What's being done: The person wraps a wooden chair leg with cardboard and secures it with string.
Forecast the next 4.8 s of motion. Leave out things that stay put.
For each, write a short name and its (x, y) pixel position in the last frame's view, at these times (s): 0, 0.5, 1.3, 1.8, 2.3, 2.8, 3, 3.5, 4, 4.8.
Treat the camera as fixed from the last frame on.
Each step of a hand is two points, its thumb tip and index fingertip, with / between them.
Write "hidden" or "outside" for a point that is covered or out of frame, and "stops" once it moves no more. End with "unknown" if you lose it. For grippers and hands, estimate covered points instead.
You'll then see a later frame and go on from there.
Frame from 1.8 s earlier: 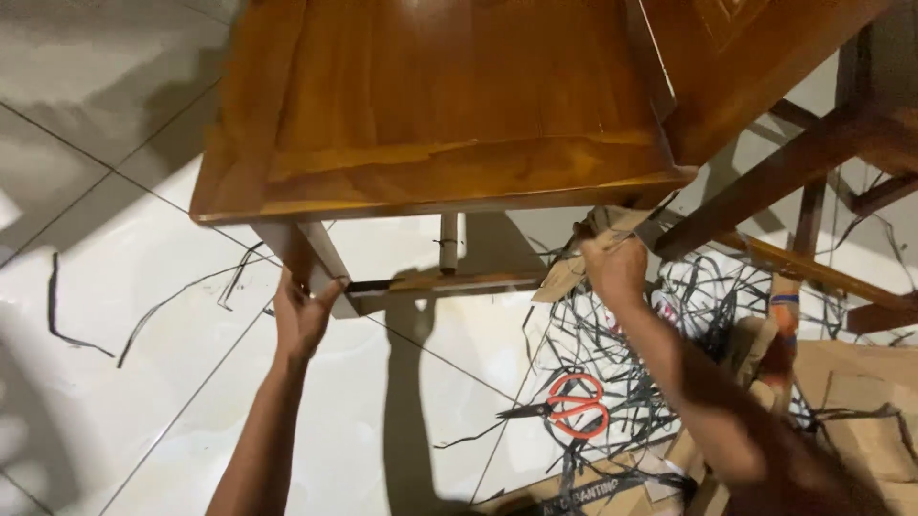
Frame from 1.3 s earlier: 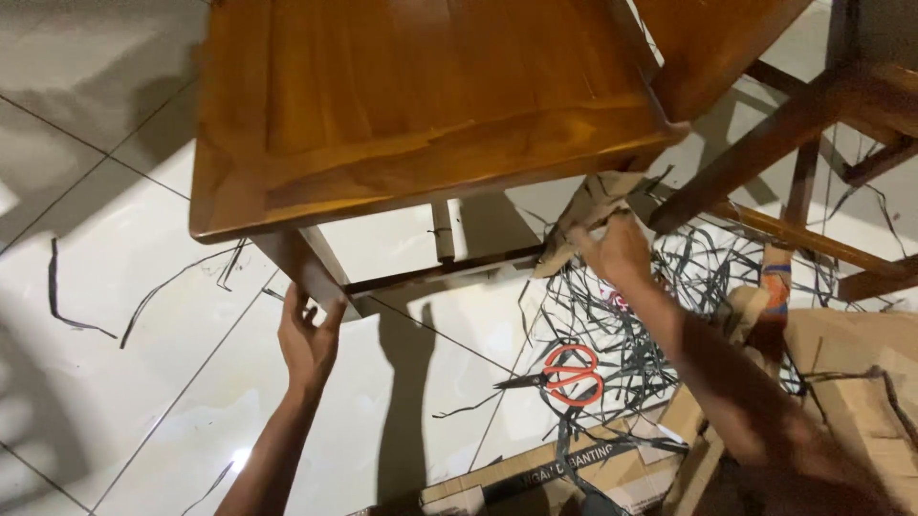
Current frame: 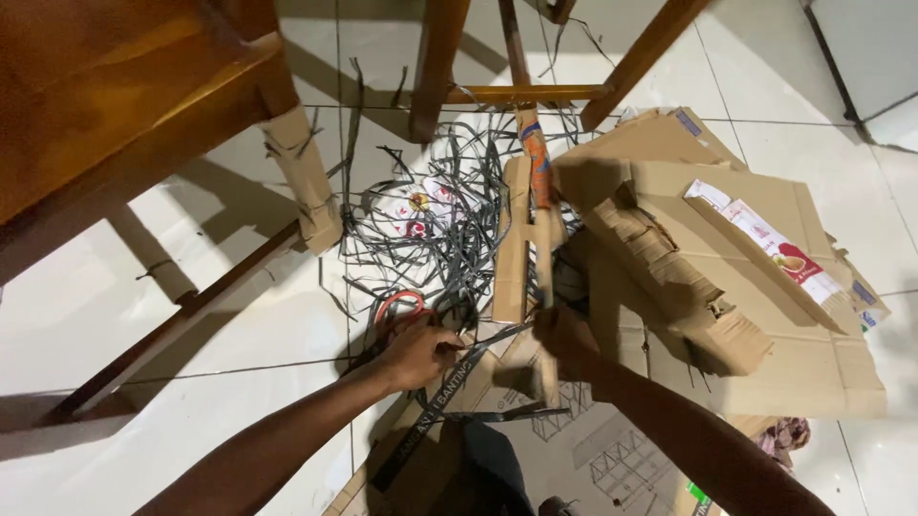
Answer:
cardboard strip with blue and orange print: (545, 308) (507, 295) (293, 335) (219, 297) (227, 288) (241, 291) (243, 291) (227, 293) (237, 292) (243, 293)
left hand: (455, 356)/(461, 349) (445, 334)/(444, 318) (296, 332)/(306, 333) (166, 351)/(161, 342) (194, 318)/(176, 286) (226, 326)/(205, 282) (235, 338)/(214, 296) (186, 325)/(178, 300) (224, 329)/(223, 308) (210, 315)/(201, 328)
right hand: (529, 319)/(544, 320) (522, 338)/(526, 329) (330, 309)/(313, 295) (291, 268)/(301, 240) (264, 261)/(285, 239) (287, 272)/(294, 268) (290, 274)/(314, 270) (296, 273)/(302, 260) (270, 272)/(283, 246) (292, 276)/(314, 266)

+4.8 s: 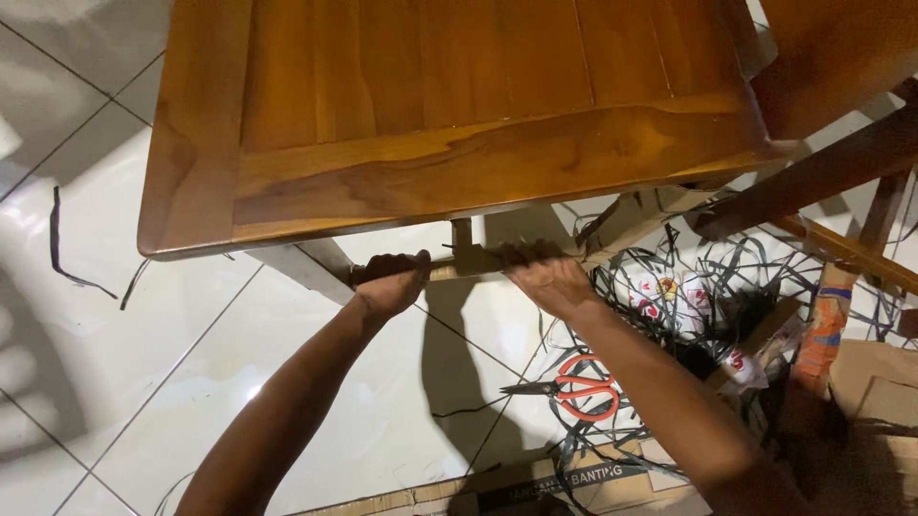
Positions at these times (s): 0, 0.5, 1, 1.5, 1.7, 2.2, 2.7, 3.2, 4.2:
short piece of black string: hidden hidden hidden hidden hidden (541, 359) (531, 275) (527, 277) (509, 279)
left hand: (427, 269)/(412, 274) (422, 278)/(418, 269) (433, 296)/(429, 280) (475, 270)/(500, 249) (492, 281)/(508, 252) (517, 274)/(524, 245) (521, 265)/(519, 261) (520, 269)/(515, 255) (504, 279)/(504, 266)
right hand: (508, 276)/(526, 276) (517, 257)/(527, 269) (522, 270)/(522, 272) (511, 278)/(522, 282) (538, 290)/(539, 288) (537, 357)/(548, 354) (544, 280)/(534, 289) (540, 275)/(536, 280) (531, 292)/(514, 287)

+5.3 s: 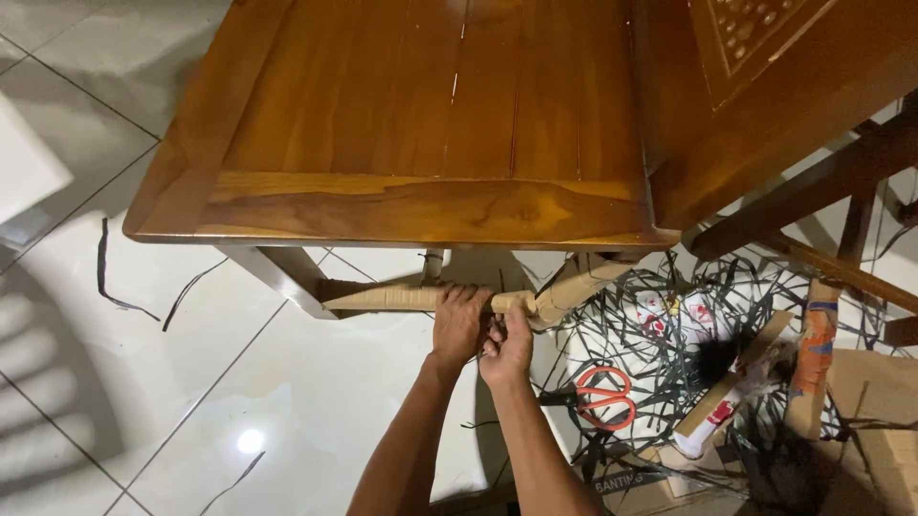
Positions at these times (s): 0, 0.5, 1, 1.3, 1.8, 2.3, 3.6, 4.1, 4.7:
short piece of black string: (495, 308) (509, 308) (501, 305) (503, 305) (509, 303) (514, 300) (526, 305) (523, 307) (514, 307)
left hand: (485, 306)/(493, 299) (512, 300)/(498, 289) (504, 290)/(499, 289) (503, 298)/(504, 302) (505, 303)/(507, 306) (512, 294)/(514, 294) (518, 304)/(520, 306) (513, 307)/(519, 305) (507, 309)/(512, 308)
right hand: (516, 296)/(508, 312) (515, 302)/(504, 311) (504, 301)/(492, 312) (502, 315)/(504, 320) (511, 309)/(510, 316) (512, 311)/(510, 312) (519, 319)/(515, 322) (518, 322)/(525, 317) (521, 314)/(515, 307)

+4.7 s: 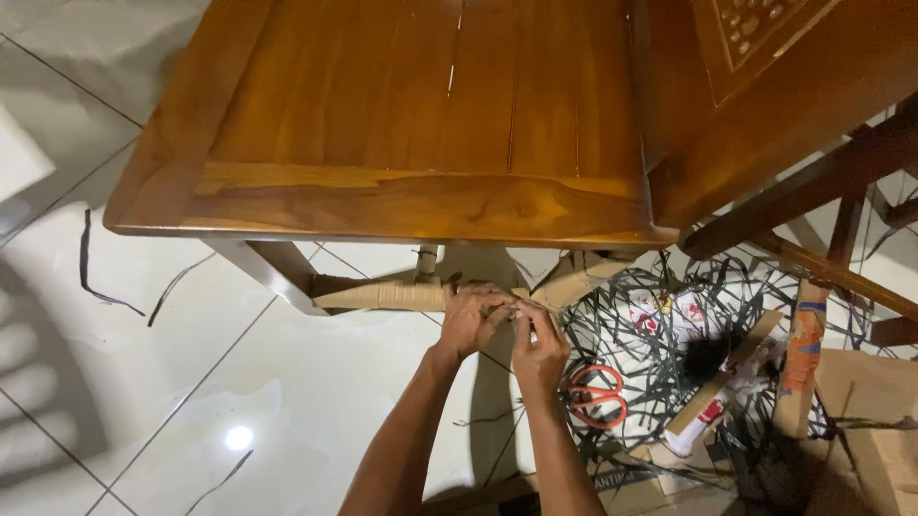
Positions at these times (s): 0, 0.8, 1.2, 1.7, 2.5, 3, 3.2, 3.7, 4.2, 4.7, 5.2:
left hand: (507, 308)/(513, 307) (511, 308)/(511, 312) (510, 308)/(510, 307) (509, 304)/(517, 301) (516, 303)/(513, 294) (523, 322)/(519, 295) (525, 303)/(524, 301) (505, 286)/(507, 292) (492, 290)/(481, 278) (495, 273)/(483, 278) (503, 271)/(501, 274)

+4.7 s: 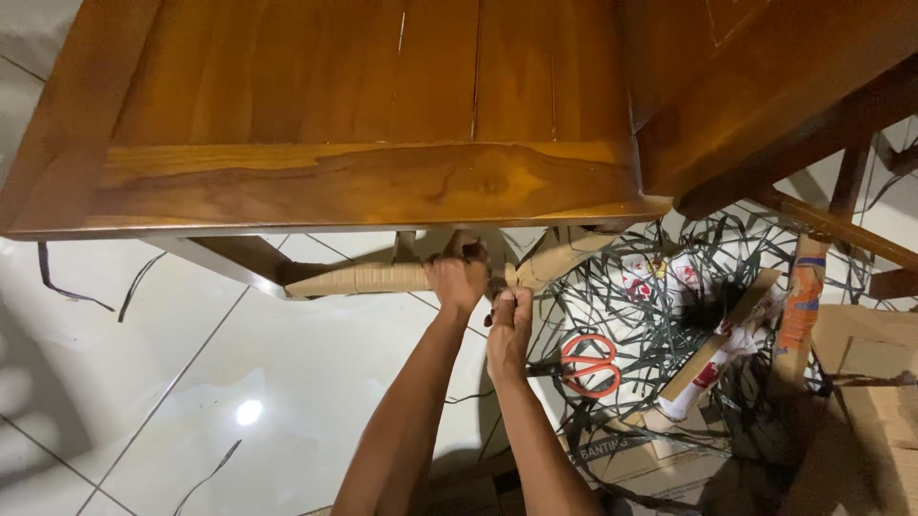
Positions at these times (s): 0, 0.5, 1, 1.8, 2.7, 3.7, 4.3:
left hand: (480, 256)/(469, 261) (486, 255)/(484, 258) (486, 252)/(483, 255) (494, 277)/(487, 260) (486, 282)/(480, 280) stops
right hand: (510, 290)/(499, 300) (501, 289)/(496, 296) (498, 290)/(493, 296) (498, 292)/(495, 293) (499, 299)/(496, 299) (485, 308)/(491, 293) (484, 297)/(485, 295)

